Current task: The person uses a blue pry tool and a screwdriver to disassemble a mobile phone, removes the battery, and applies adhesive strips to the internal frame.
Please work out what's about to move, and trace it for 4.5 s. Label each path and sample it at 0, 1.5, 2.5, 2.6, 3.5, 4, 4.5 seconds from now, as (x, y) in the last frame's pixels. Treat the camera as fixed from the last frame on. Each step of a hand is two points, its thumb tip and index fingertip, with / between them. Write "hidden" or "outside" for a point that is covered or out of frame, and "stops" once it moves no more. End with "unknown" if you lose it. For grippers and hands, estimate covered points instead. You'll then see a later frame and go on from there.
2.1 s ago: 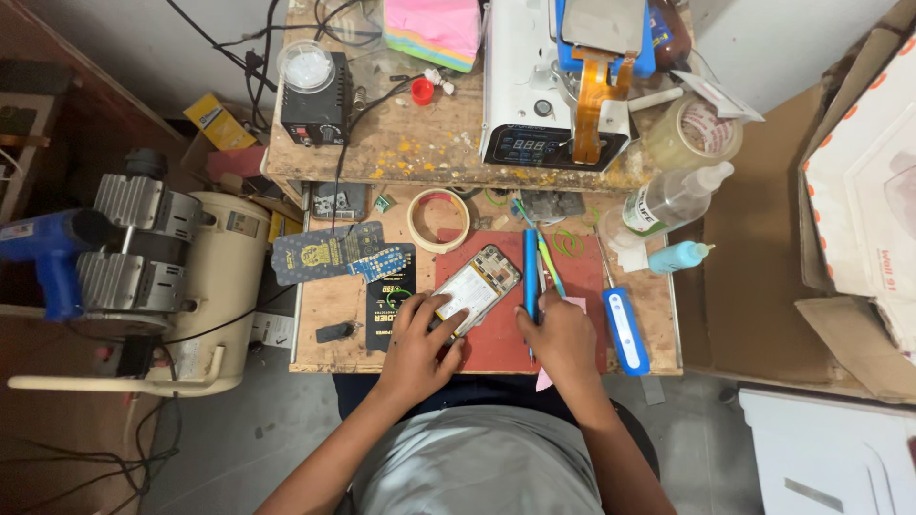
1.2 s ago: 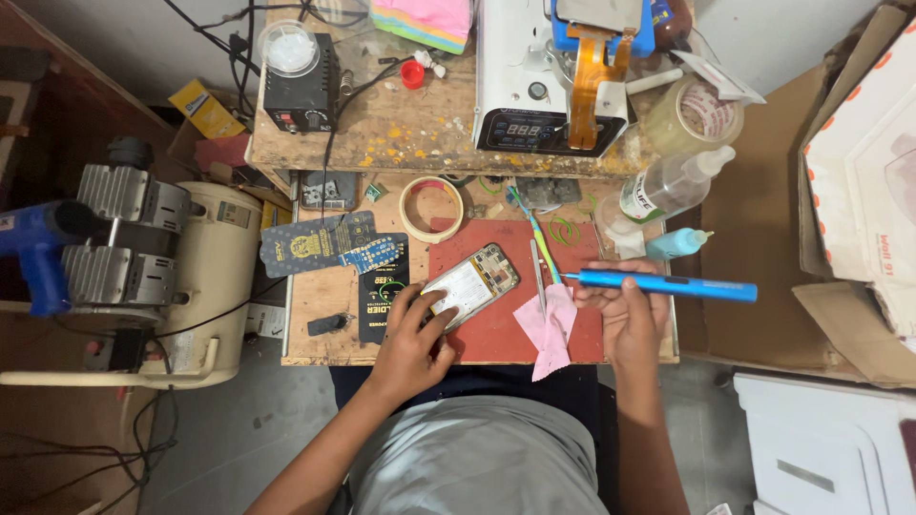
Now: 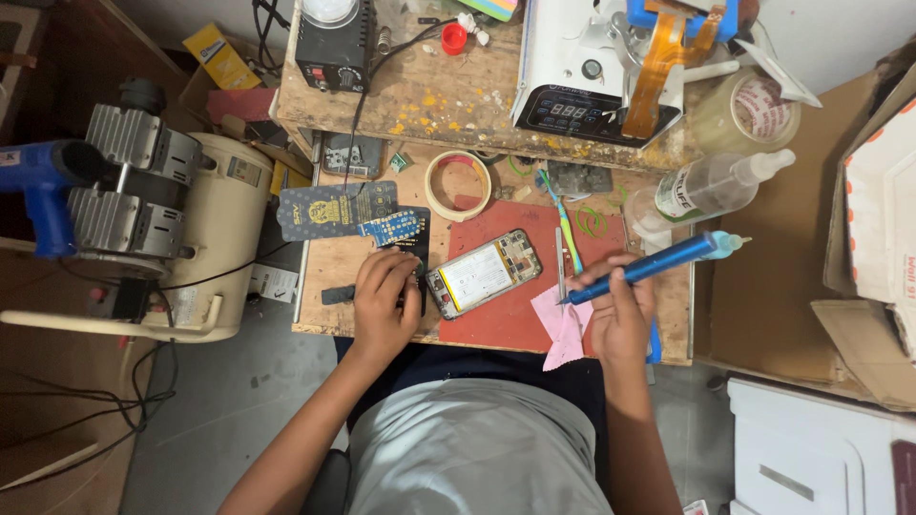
blue pen-shaped electric screwdriver: (641, 267) (589, 262) (578, 265) (593, 264) (581, 251) (578, 253) (569, 253)
left hand: (409, 278)/(413, 263) (463, 319)/(467, 288) (464, 318)/(467, 287) (465, 318)/(468, 287) (466, 318)/(481, 281) (468, 317)/(483, 280) (478, 315)/(508, 273)
right hand: (620, 271)/(615, 260) (567, 274)/(570, 249) (551, 274)/(557, 255) (562, 271)/(569, 251) (551, 258)/(555, 239) (551, 262)/(557, 241) (540, 262)/(546, 242)

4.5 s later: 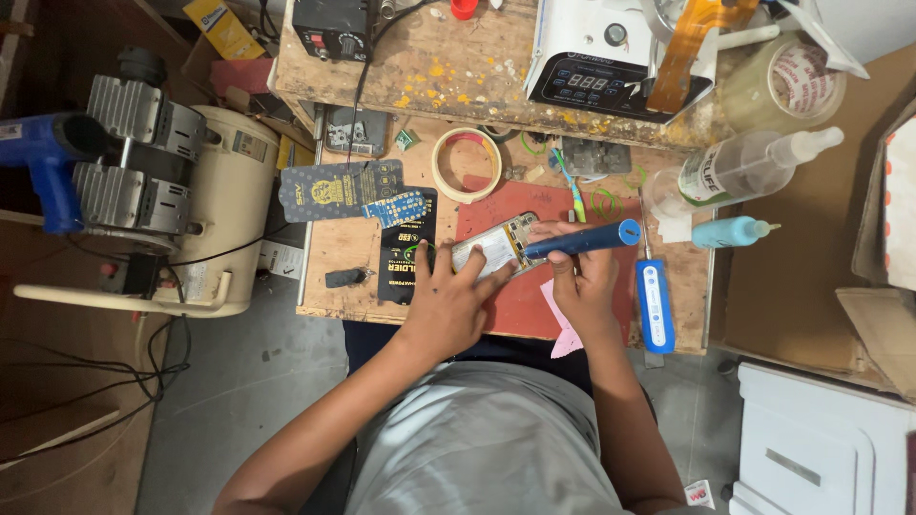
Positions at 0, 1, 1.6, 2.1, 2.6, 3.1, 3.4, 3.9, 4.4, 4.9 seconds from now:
blue pen-shaped electric screwdriver: (581, 240) (617, 247) (595, 247) (596, 255) stops
left hand: (484, 302)/(516, 260) (509, 293)/(527, 246) (493, 282)/(516, 251) (499, 286)/(511, 254) (494, 289)/(509, 256) (489, 291)/(509, 255) (489, 293)/(510, 254) (490, 292)/(508, 257) (495, 288)/(507, 256) (500, 290)/(512, 258)
right hand: (550, 250)/(558, 227) (605, 253)/(624, 247) (592, 255)/(613, 232) (534, 269)/(525, 251) (530, 287)/(524, 261) (531, 279)/(524, 256) (528, 282)/(521, 254) (527, 281)/(522, 254) stops

